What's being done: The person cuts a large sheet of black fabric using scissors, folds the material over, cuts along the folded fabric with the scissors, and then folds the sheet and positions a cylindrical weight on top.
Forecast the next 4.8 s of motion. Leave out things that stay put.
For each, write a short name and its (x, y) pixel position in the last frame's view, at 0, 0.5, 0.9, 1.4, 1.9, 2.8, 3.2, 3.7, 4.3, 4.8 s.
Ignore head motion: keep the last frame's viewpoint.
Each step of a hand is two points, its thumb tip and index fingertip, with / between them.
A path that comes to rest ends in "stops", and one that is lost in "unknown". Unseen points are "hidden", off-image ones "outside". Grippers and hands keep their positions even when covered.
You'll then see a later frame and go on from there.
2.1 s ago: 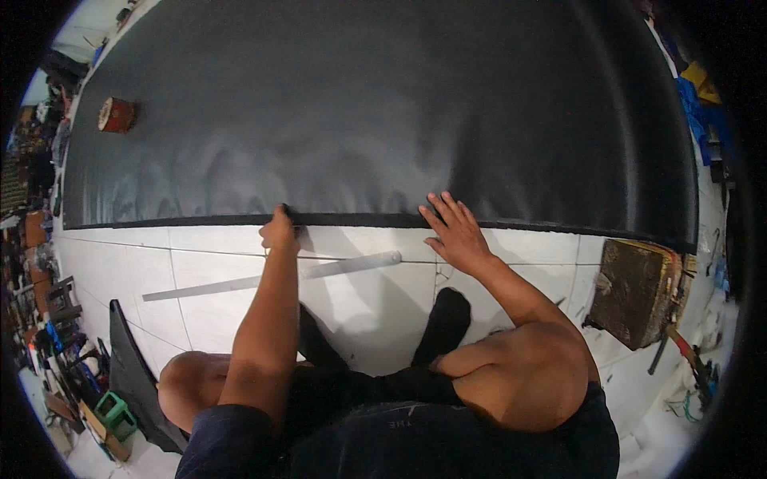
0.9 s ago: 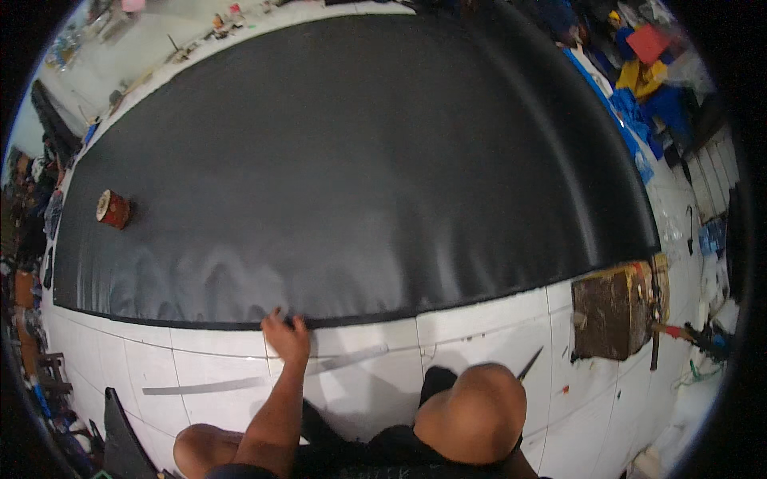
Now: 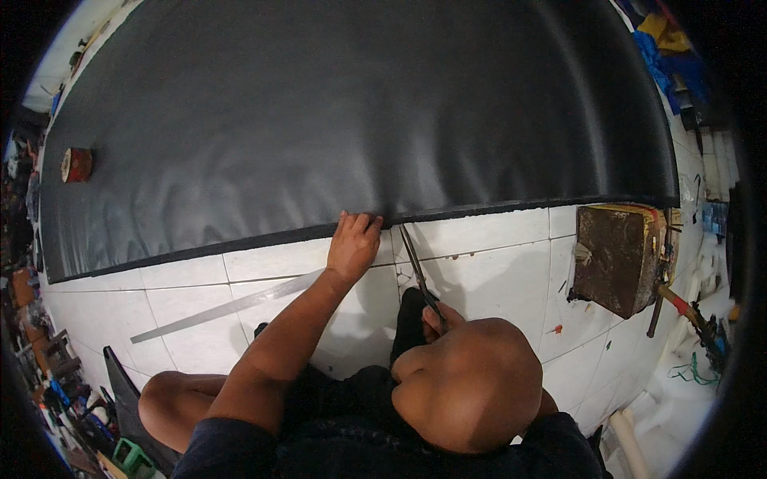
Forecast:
black-handled scissors: (419, 275) (396, 267) (396, 265) (393, 233) (389, 218) (379, 169) (381, 167) (379, 145) (372, 105) (369, 82)
large black fabric sheet: (395, 110) (399, 108) (396, 106) (397, 93) (398, 86) (391, 60) (387, 61) (389, 71) stops
left hand: (376, 234)/(379, 218) (379, 232)/(380, 221) (378, 230)/(379, 222) (376, 254)/(380, 223) (374, 258)/(380, 226) (367, 263)/(374, 231) (372, 260)/(377, 229) (396, 265)/(392, 224) (397, 274)/(397, 231) (393, 270)/(399, 230)
right hand: (442, 339)/(437, 318) (391, 311)/(394, 309) (386, 294)/(392, 301) (384, 264)/(389, 275) (380, 239)/(388, 256) (368, 186)/(376, 210) (371, 184)/(382, 208) (371, 162)/(379, 186) (364, 119)/(372, 144) (360, 90)/(368, 115)

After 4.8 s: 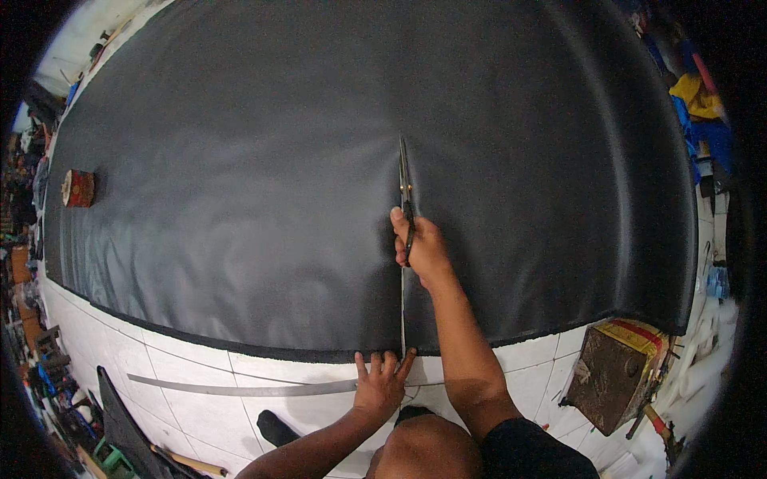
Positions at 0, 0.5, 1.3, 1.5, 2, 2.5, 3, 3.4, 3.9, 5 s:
black-handled scissors: (406, 195) (406, 169) (416, 191) (413, 174) (401, 136) (394, 81) (393, 69) (395, 71) (394, 68) outside
left hand: (401, 384)/(412, 350) (401, 385)/(413, 352) (400, 385)/(413, 351) (401, 387)/(415, 351) (398, 384)/(413, 351) (400, 388)/(414, 353) (408, 316)/(391, 274) unknown
right hand: (396, 208)/(400, 234) (397, 181)/(401, 208) (409, 210)/(414, 234) (403, 192)/(408, 217) (390, 143)/(395, 172) (380, 79)/(384, 108) (379, 71)/(384, 96) (381, 78)/(385, 102) (383, 75)/(385, 102) outside/(378, 9)

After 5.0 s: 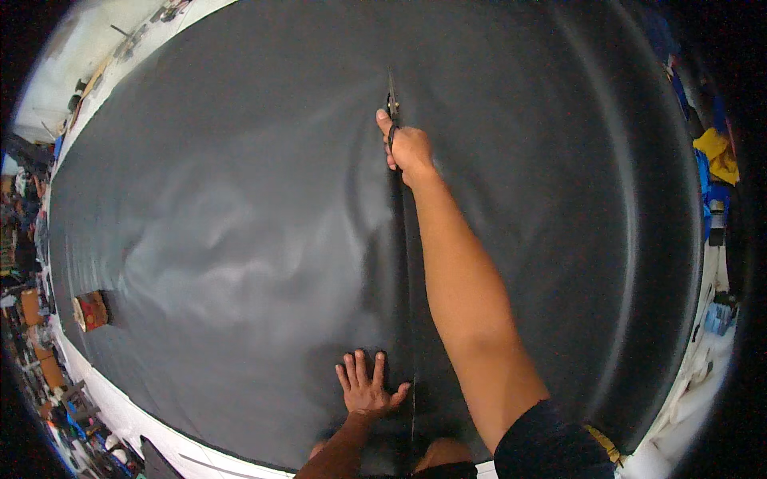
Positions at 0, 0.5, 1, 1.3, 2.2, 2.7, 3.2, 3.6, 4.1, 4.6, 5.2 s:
black-handled scissors: (393, 109) (384, 102) (379, 40) outside outside (553, 290) (533, 296) (540, 374) outside outside outside
large black fabric sheet: (503, 222) (503, 222) (503, 222) (503, 222) (503, 222) (503, 222) (503, 222) (503, 222) (503, 222) (503, 222) (600, 334)
left hand: (406, 384)/(379, 354) (348, 149)/(326, 128) unknown
right hand: (377, 114)/(387, 143) (375, 124)/(385, 152) (377, 92)/(384, 120) (368, 46)/(376, 71) outside (527, 292)/(546, 293) (499, 311)/(529, 314) (506, 358)/(524, 347) (467, 471)/(472, 470) (466, 461)/(473, 454) (522, 434)/(517, 428)

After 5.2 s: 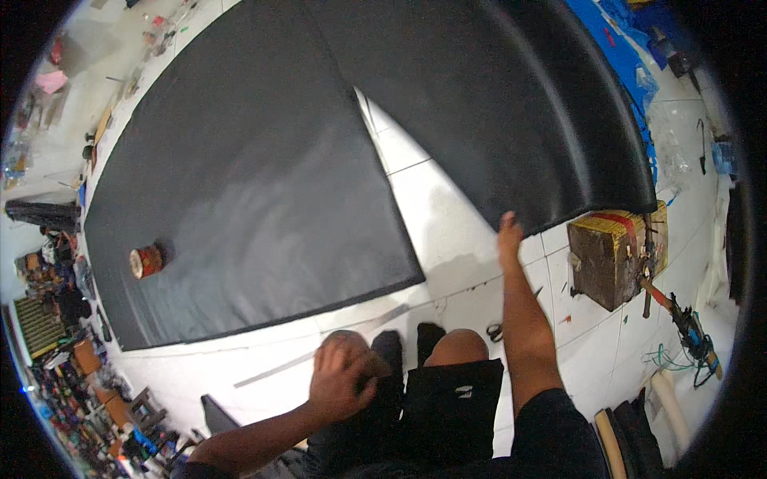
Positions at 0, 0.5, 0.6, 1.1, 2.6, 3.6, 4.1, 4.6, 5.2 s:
large black fabric sheet: (497, 102) (514, 76) (522, 68) (516, 33) (144, 52) (71, 145) (48, 210) (61, 212) (153, 203)
left hand: (368, 383)/(365, 354) (413, 311)/(397, 304) (452, 175)/(436, 189) (578, 79)/(494, 55) (76, 97)/(90, 79) (54, 183)/(60, 170) (42, 215)/(45, 200) (49, 228)/(55, 221) (88, 206)/(91, 203)
right hand: (493, 216)/(494, 224) (583, 232)/(566, 233) (586, 257)/(574, 253) (529, 304)/(529, 267) (115, 367)/(119, 353) (80, 361)/(85, 358) (85, 364)/(89, 363) (85, 360)/(89, 359) (151, 337)/(154, 329)

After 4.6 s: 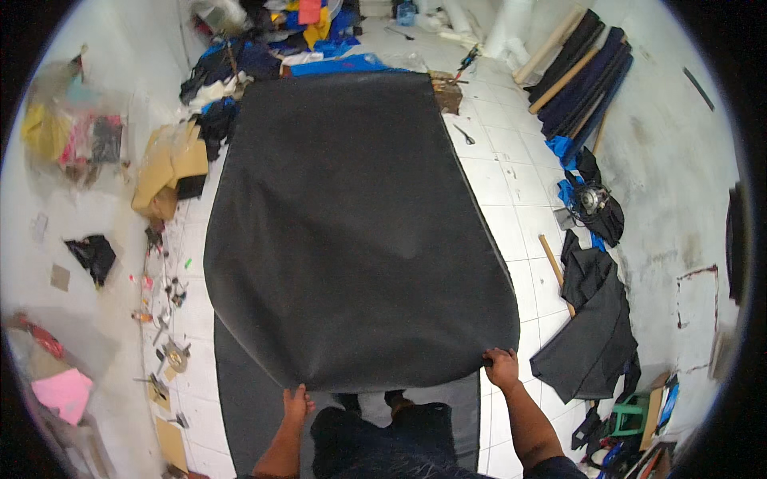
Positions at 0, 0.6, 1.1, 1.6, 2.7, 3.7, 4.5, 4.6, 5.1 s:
large black fabric sheet: (357, 234) (360, 267) (382, 267) (362, 259) (374, 281) (390, 275) (395, 289) stops
red cylindrical can weight: (401, 350) (401, 350) (401, 350) (401, 350) (447, 374) (452, 384) stops
left hand: (305, 388)/(298, 387) (294, 389)/(291, 388) (312, 341)/(311, 343) (308, 327)/(301, 329) (314, 331)/(315, 335) (295, 333)/(295, 334) (298, 359)/(295, 363) (297, 359)/(295, 363) (303, 359)/(304, 364)
right hand: (490, 365)/(488, 358) (463, 325)/(457, 314) (468, 324)/(467, 313) (474, 327)/(476, 315) (449, 380)/(456, 376) (470, 320)/(469, 329) (484, 348)/(488, 350) stops

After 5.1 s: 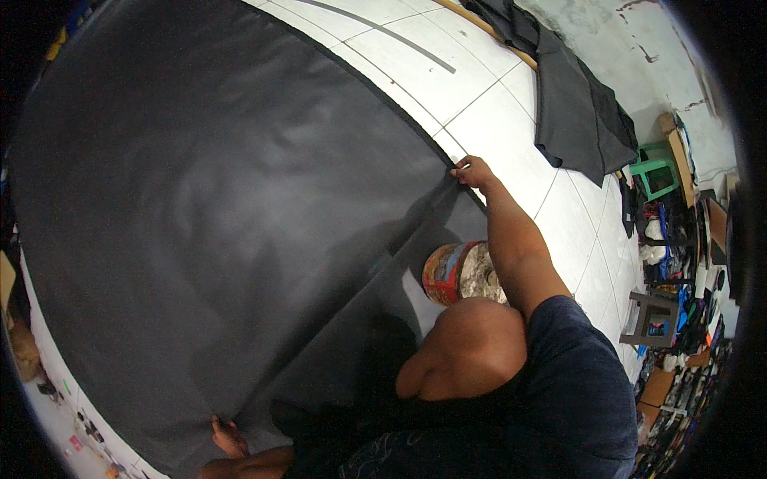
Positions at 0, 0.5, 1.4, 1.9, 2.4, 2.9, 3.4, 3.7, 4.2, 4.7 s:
large black fabric sheet: (216, 192) (213, 192) (222, 255) (170, 303) (150, 311) (188, 303) (205, 261) (209, 232) (198, 205) (159, 265)
left hand: (211, 417)/(221, 423) (213, 419)/(222, 423) (221, 413)/(230, 419) (216, 416)/(229, 419) (195, 436)/(204, 444) (196, 412)/(178, 420) (237, 391)/(210, 381) (235, 388)/(210, 379) (234, 389)/(208, 380) (245, 388)/(218, 378)
right hand: (449, 172)/(456, 169) (449, 171)/(454, 173) (355, 271)/(338, 252) (373, 280)/(348, 274) (379, 267)/(351, 262) (370, 279)/(344, 272) (363, 291)/(340, 282) (360, 292)/(338, 282) (436, 169)/(452, 153) (453, 156)/(458, 156)

